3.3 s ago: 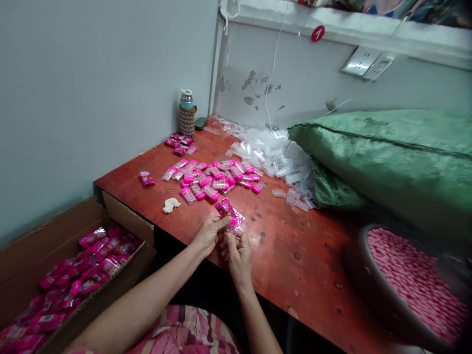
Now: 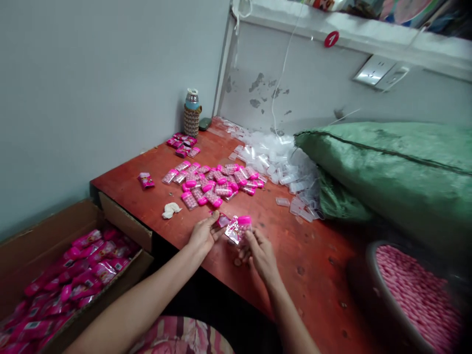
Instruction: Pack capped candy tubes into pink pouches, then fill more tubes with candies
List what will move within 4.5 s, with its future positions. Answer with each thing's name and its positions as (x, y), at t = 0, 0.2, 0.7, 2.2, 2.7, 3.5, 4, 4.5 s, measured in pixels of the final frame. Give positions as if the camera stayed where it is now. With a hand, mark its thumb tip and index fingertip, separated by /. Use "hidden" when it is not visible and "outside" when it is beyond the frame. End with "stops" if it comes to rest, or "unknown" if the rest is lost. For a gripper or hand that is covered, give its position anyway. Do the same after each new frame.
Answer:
pink pouch: (223, 220) (225, 223) (238, 222) (233, 236) hidden hidden hidden hidden
candy tube with pink cap: (244, 225) (236, 236) (238, 236) hidden hidden hidden hidden hidden
pink pouch: (235, 231) (235, 231) (235, 231) (235, 231) (235, 231) (239, 240) (211, 255) (187, 231)
candy tube with pink cap: hidden hidden hidden hidden hidden hidden (194, 196) (209, 201)
left hand: (218, 213)/(217, 215) (223, 216)/(222, 218) (237, 224)/(236, 230) (235, 246)/(234, 254) (228, 237)/(229, 224) (237, 234)/(238, 231) (217, 250)/(216, 256) (190, 226)/(190, 228)
right hand: (248, 230)/(244, 235) (238, 242)/(234, 245) (237, 243)/(234, 245) (234, 247)/(236, 242) (255, 241)/(250, 244) (246, 231)/(250, 223) (193, 204)/(195, 203) (203, 205)/(206, 210)

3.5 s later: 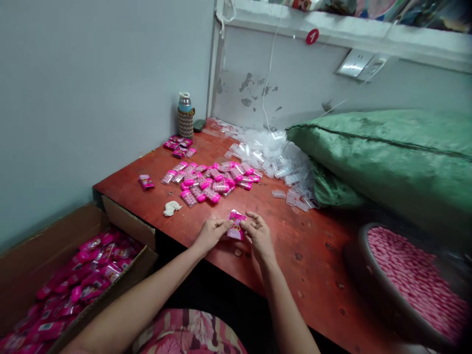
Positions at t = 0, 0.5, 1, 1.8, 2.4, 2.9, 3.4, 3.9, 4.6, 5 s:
pink pouch: (236, 229) (211, 245) (187, 224) (217, 210) (225, 211) (219, 219) hidden hidden hidden hidden
candy tube with pink cap: hidden (192, 193) (207, 196) (225, 228) (226, 226) hidden hidden hidden hidden hidden
pink pouch: hidden (236, 221) (236, 221) (236, 221) (236, 221) (236, 221) (236, 221) (237, 221) (207, 230) (192, 224)
left hand: (234, 224)/(236, 223) (216, 241)/(216, 247) (190, 220)/(190, 222) (223, 217)/(220, 222) (229, 221)/(227, 231) (226, 230)/(226, 237) (225, 225)/(225, 213) (234, 222)/(240, 217) (209, 228)/(209, 233) (193, 217)/(193, 221)
right hand: (243, 221)/(247, 215) (191, 200)/(194, 200) (201, 200)/(204, 205) (221, 233)/(219, 237) (222, 230)/(221, 233) (227, 232)/(229, 231) (249, 225)/(247, 225) (248, 220)/(250, 216) (218, 200)/(229, 204) (214, 201)/(218, 192)

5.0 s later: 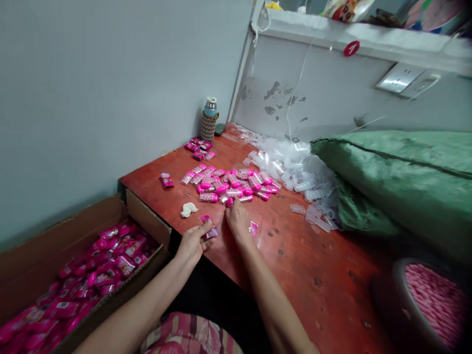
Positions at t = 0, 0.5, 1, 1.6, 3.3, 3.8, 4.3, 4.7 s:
pink pouch: (209, 228) (219, 219) (233, 217) (238, 220) hidden hidden hidden hidden
candy tube with pink cap: (230, 203) (233, 237) (242, 236) (244, 238) hidden hidden hidden hidden
left hand: (212, 222)/(211, 226) (219, 218)/(218, 219) (240, 227)/(237, 230) (245, 233)/(244, 241) (247, 232)/(249, 233) (248, 233)/(249, 240) (252, 234)/(252, 233) (242, 233)/(244, 235)
right hand: (232, 208)/(237, 199) (232, 245)/(238, 231) (239, 244)/(252, 228) (241, 242)/(255, 224) unknown

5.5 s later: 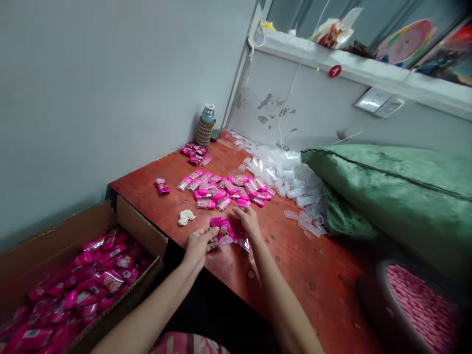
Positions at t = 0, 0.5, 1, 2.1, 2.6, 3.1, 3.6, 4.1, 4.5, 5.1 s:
pink pouch: (221, 231) (219, 229) (225, 229) (248, 231) (246, 236) (240, 232) (235, 242) hidden hidden hidden
candy tube with pink cap: (243, 205) (259, 234) (242, 247) (246, 248) (246, 253) (242, 254) hidden hidden hidden hidden
pink pouch: (243, 239) (243, 239) (243, 239) (243, 239) (243, 239) (243, 239) (243, 239) (243, 239) (245, 235) (217, 242)
left hand: (219, 227)/(216, 232) (220, 225)/(218, 229) (225, 226)/(224, 229) (251, 240)/(248, 250) (247, 246)/(245, 254) (243, 240)/(243, 248) (238, 254)/(238, 258) (237, 245)/(237, 242) (248, 244)/(251, 239) (218, 238)/(221, 240)
right hand: (234, 209)/(235, 209) (254, 233)/(261, 236) (238, 255)/(236, 253) (244, 251)/(238, 255) (247, 256)/(241, 256) (246, 265)/(246, 258) (245, 260)/(246, 257) (255, 243)/(254, 244) (256, 241)/(257, 239) (232, 237)/(227, 238)

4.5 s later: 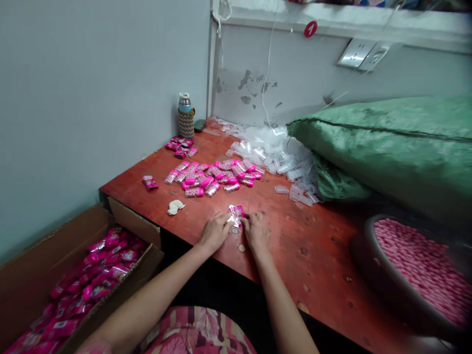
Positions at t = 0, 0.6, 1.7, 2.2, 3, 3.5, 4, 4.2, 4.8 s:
pink pouch: (235, 215) (197, 225) (145, 215) (214, 206) (235, 211) (240, 206) (247, 210) (238, 210) (126, 224)
candy tube with pink cap: hidden hidden (180, 186) (256, 226) (247, 227) (248, 225) (249, 225) (243, 226) hidden
left hand: (233, 221)/(236, 216) (199, 219)/(205, 221) (151, 211)/(153, 213) (216, 199)/(216, 204) (239, 208)/(238, 211) (247, 213)/(245, 219) (250, 220)/(250, 224) (244, 221)/(244, 226) (165, 219)/(177, 209)
right hand: (244, 218)/(246, 217) (213, 216)/(211, 218) (175, 189)/(179, 193) (259, 234)/(258, 224) (248, 234)/(246, 240) (245, 230)/(245, 236) (245, 230)/(243, 234) (249, 233)/(245, 231) (253, 225)/(250, 232)

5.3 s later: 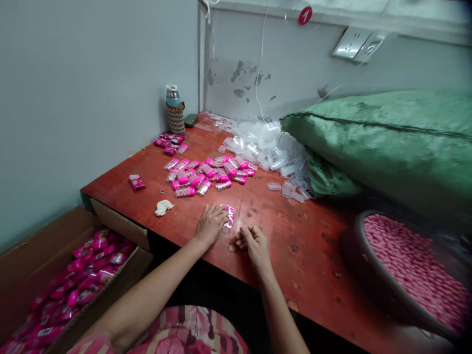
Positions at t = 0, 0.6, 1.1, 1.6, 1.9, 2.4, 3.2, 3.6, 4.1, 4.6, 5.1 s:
pink pouch: (228, 216) (233, 220) (220, 221) (203, 216) (210, 207) (221, 206) (228, 203) (231, 209) (221, 213) hidden hidden
candy tube with pink cap: hidden hidden hidden (230, 185) (231, 208) (229, 222) (230, 221) (231, 224) hidden hidden hidden
left hand: (228, 220)/(231, 216) (234, 231)/(238, 226) (219, 221)/(220, 225) (203, 207)/(201, 213) (205, 199)/(203, 202) (220, 203)/(218, 207) (231, 212)/(230, 218) (235, 218)/(235, 228) (229, 228)/(230, 234) (221, 222)/(218, 209) (229, 220)/(233, 218)
right hand: (243, 226)/(241, 233) (239, 219)/(243, 214) (227, 197)/(228, 203) (226, 188)/(231, 186) (230, 210)/(229, 213) (228, 226)/(226, 228) (230, 225)/(225, 226) (232, 225)/(229, 230) (227, 226)/(231, 229) (246, 222)/(243, 227) (239, 218)/(241, 215)

